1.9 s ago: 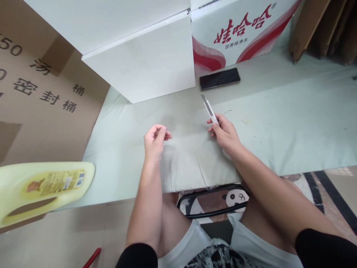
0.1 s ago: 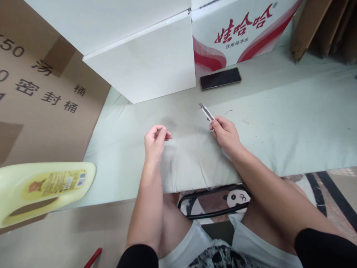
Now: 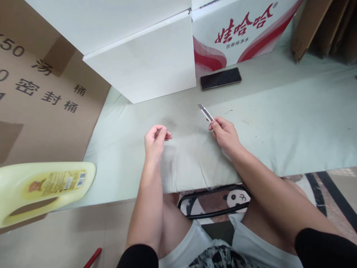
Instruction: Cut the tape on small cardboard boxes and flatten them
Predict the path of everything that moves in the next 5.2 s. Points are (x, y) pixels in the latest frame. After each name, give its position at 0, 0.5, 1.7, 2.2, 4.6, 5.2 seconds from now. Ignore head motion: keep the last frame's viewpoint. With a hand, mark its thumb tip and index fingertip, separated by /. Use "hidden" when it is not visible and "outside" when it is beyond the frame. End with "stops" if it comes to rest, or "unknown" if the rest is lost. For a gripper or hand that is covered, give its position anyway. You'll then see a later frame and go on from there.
white utility knife: (208, 115) (210, 114) (216, 124) (211, 124) (220, 110) (243, 97)
small brown cardboard box: hidden hidden hidden (99, 87) (105, 124) (184, 120)
left hand: (167, 127)/(166, 131) (166, 127)/(165, 132) (165, 128)/(165, 132) (165, 128)/(165, 132) (75, 150)/(45, 147) unknown
right hand: (210, 121)/(210, 128) (213, 128)/(208, 122) (214, 117)/(213, 112) (215, 123)/(222, 120) (211, 121)/(214, 119) (232, 108)/(236, 106)

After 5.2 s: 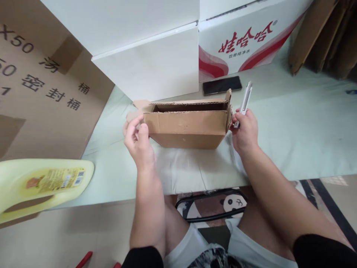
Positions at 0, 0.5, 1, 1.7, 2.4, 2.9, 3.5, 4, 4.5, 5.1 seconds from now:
white utility knife: (244, 104) (280, 93) (269, 118) (288, 113) (307, 116) (311, 127) (274, 121) (250, 125) (251, 126) (254, 121)
small brown cardboard box: (185, 123) (189, 127) (205, 141) (209, 136) (201, 126) (199, 123) (194, 115) (193, 114) (192, 126) (197, 127)
right hand: (233, 114)/(237, 113) (236, 123)/(248, 119) (263, 141)/(257, 134) (269, 121)/(288, 141) (257, 119)/(238, 105) (271, 121)/(257, 90) (244, 123)/(226, 130) (233, 122)/(227, 105) (231, 129)/(240, 96) (232, 124)/(224, 109)

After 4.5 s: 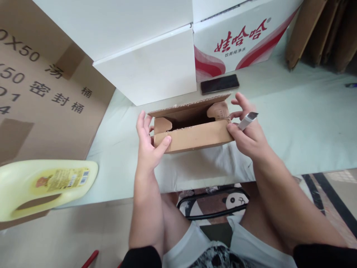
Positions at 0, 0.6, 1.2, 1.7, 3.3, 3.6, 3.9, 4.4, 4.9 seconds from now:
white utility knife: (245, 122) (249, 117) (247, 121) (251, 124) (276, 102) (248, 102) (232, 102) (236, 102) (259, 124)
small brown cardboard box: (191, 125) (195, 126) (169, 92) (203, 105) (198, 123) (202, 126) (202, 126) (204, 127) (207, 127)
left hand: (171, 139)/(143, 111) (181, 153)/(169, 121) (141, 130)/(160, 124) (178, 131)/(192, 135) (189, 139)/(190, 123) (192, 142)/(195, 126) (192, 142)/(193, 126) (197, 144)/(197, 126) (204, 148)/(202, 128)
right hand: (226, 126)/(233, 93) (227, 121)/(220, 107) (224, 122)/(216, 105) (227, 124)/(218, 104) (243, 109)/(238, 100) unknown

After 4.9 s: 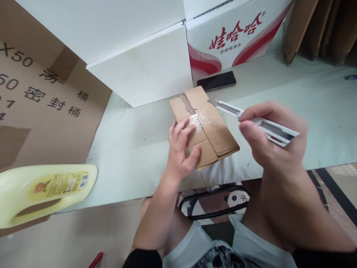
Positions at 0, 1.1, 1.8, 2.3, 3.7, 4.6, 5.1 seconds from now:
white utility knife: (254, 121) (219, 133) (217, 136) (218, 136) (223, 140) (227, 141) (230, 145)
small brown cardboard box: (203, 127) (194, 127) stops
right hand: (233, 125)/(234, 124) (212, 135)/(206, 130) (206, 138)/(206, 131) (207, 139)/(207, 134) (212, 141)/(213, 140) (218, 142)/(219, 143) (219, 145)/(222, 148)

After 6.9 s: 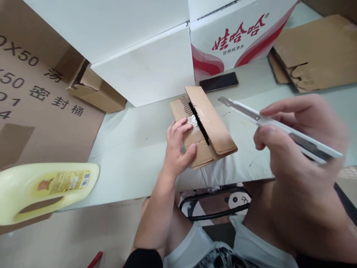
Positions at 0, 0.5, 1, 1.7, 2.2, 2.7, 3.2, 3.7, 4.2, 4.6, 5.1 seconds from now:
white utility knife: (279, 128) (228, 119) (237, 107) (220, 119) (216, 122) (236, 107) (220, 116) (217, 117) (221, 115) (233, 117) (225, 125)
small brown cardboard box: (202, 127) (197, 126) (197, 122) (195, 124) (195, 123) (183, 123) (179, 125) (182, 124) stops
left hand: (196, 146)/(192, 127) (190, 144)/(186, 125) (191, 142)/(186, 125) (190, 141)/(186, 125) (191, 140)/(197, 125) (170, 134)/(174, 127) (158, 130)/(152, 130) (164, 131)/(157, 125) (163, 130)/(157, 125) (162, 129)/(157, 124) (161, 130)/(153, 125)
right hand: (254, 126)/(254, 121) (212, 144)/(216, 128) (219, 135)/(223, 120) (209, 144)/(211, 131) (213, 142)/(209, 136) (229, 120)/(224, 112) (216, 127)/(211, 120) (214, 128)/(208, 120) (216, 126)/(213, 114) (219, 134)/(225, 123) (220, 137)/(220, 126)

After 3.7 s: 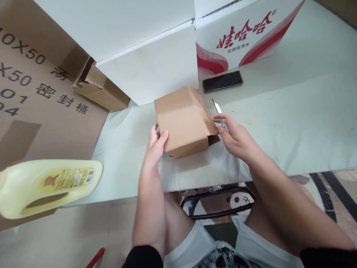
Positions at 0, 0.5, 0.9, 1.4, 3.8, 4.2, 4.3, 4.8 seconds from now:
white utility knife: (221, 116) (225, 114) (237, 116) (229, 124) hidden hidden hidden hidden
small brown cardboard box: (185, 122) (186, 120) (188, 121) (187, 121) (191, 99) (204, 118) (202, 121) (200, 119)
left hand: (167, 129)/(160, 124) (166, 128)/(160, 123) (166, 128)/(160, 123) (164, 129)/(156, 123) (169, 128)/(181, 130) (160, 130)/(162, 118) (174, 131)/(170, 123) (180, 141)/(171, 121)
right hand: (218, 127)/(212, 119) (220, 124)/(217, 112) (223, 133)/(228, 122) (223, 136)/(223, 126) (227, 114)/(212, 115) (231, 112)/(220, 113) (225, 114)/(222, 114) (229, 113)/(233, 106)

